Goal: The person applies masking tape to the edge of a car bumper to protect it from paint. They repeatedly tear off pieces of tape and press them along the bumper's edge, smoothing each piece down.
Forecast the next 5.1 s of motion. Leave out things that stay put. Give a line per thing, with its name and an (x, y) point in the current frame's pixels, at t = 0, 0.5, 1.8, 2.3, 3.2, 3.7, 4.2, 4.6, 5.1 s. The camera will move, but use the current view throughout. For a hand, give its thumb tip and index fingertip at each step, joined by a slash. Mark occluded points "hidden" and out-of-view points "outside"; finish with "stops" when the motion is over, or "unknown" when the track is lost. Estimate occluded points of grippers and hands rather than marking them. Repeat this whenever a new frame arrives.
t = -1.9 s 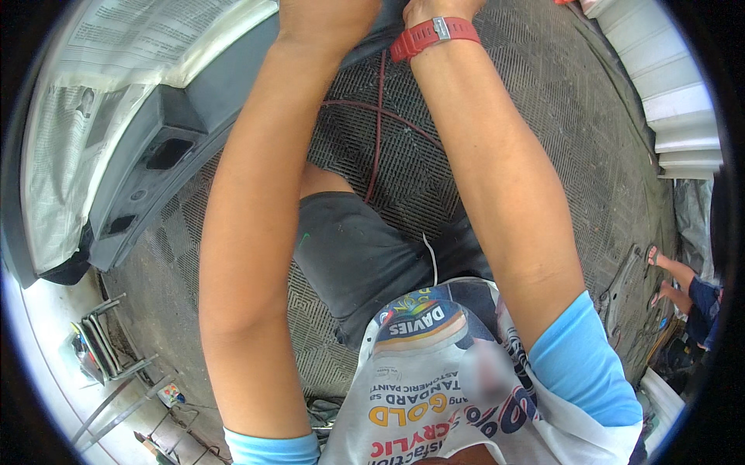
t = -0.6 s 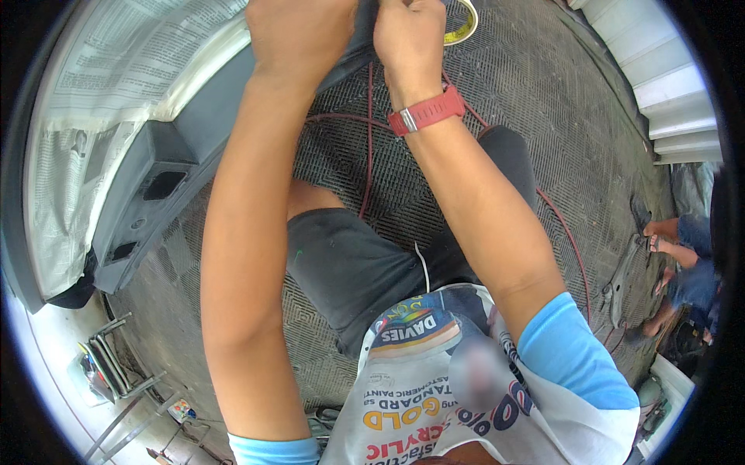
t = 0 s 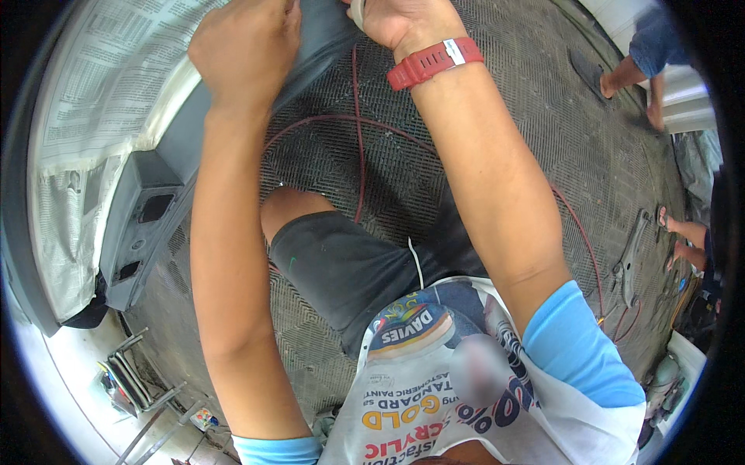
masking tape roll with yellow core: (357, 12) (338, 30) (398, 20) (387, 23) (299, 106) (404, 175) stops
left hand: (294, 0)/(280, 7) (288, 9)/(264, 19) (267, 39)/(240, 55) (284, 2)/outside (274, 157)/(241, 148) (203, 147)/(166, 141) (190, 134)/(142, 142) (208, 134)/(162, 141) (273, 66)/(239, 60)
right hand: outside outside (329, 18)/outside (316, 33)/outside (297, 55)/(254, 55) (387, 192)/(379, 187) (390, 184)/(381, 180) stops

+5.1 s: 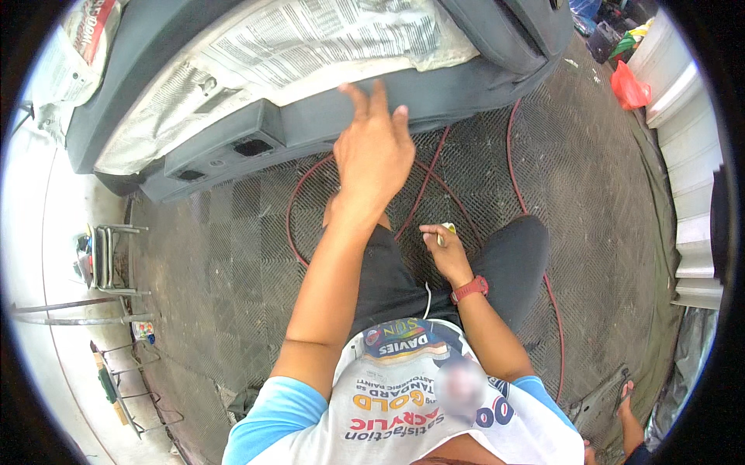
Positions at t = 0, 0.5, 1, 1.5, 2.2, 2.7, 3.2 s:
masking tape roll with yellow core: (446, 234) (442, 234) (440, 223) (425, 212) (376, 225) (384, 154) (362, 96)
short piece of masking tape: hidden hidden hidden hidden (365, 209) (307, 195) (298, 124)
left hand: (400, 107)/(378, 86) (404, 73)/(390, 72) (428, 114)/(418, 109) (417, 210)/(414, 209) (355, 197)/(349, 198) (300, 194)/(300, 188) (238, 130)/(237, 114)
right hand: (427, 235)/(423, 229) (422, 238)/(419, 232) (436, 228)/(448, 208) (423, 226)/(427, 194) (382, 223)/(383, 227) (327, 193)/(331, 164) (310, 122)/(316, 117)

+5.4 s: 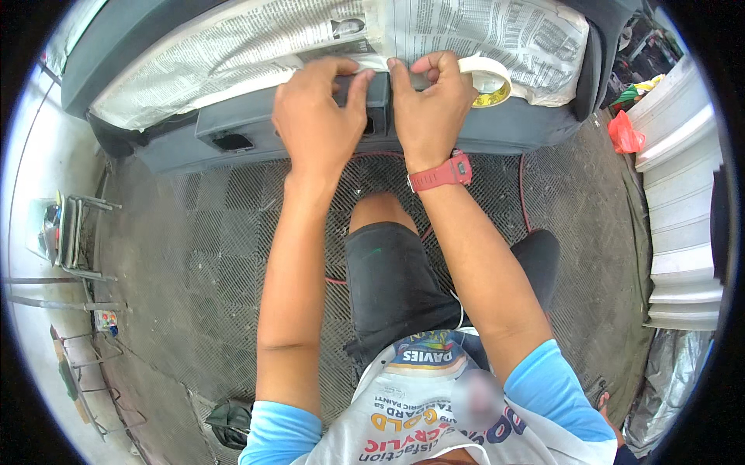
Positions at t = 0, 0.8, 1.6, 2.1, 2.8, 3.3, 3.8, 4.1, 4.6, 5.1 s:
masking tape roll with yellow core: (482, 81) (550, 220) (479, 230) (463, 208) (421, 215) (402, 72) (391, 34) (384, 11) (387, 13) (381, 12)
long strip of masking tape: hidden hidden hidden hidden (342, 214) (289, 106) (260, 30) hidden hidden hidden
left hand: (364, 78)/(353, 70) (328, 109)/(317, 79) (245, 52)/(199, 33) (384, 151)/(362, 121) (276, 185)/(273, 188) (252, 105)/(228, 91) (196, 45)/(194, 46) (175, 32)/(178, 33) (181, 27)/(183, 31) (181, 28)/(185, 31)
right hand: (392, 67)/(416, 70) (499, 221)/(511, 226) (452, 249)/(458, 243) (461, 223)/(466, 185) (406, 254)/(406, 245) (310, 141)/(333, 98) (297, 27)/(310, 13) outside outside outside

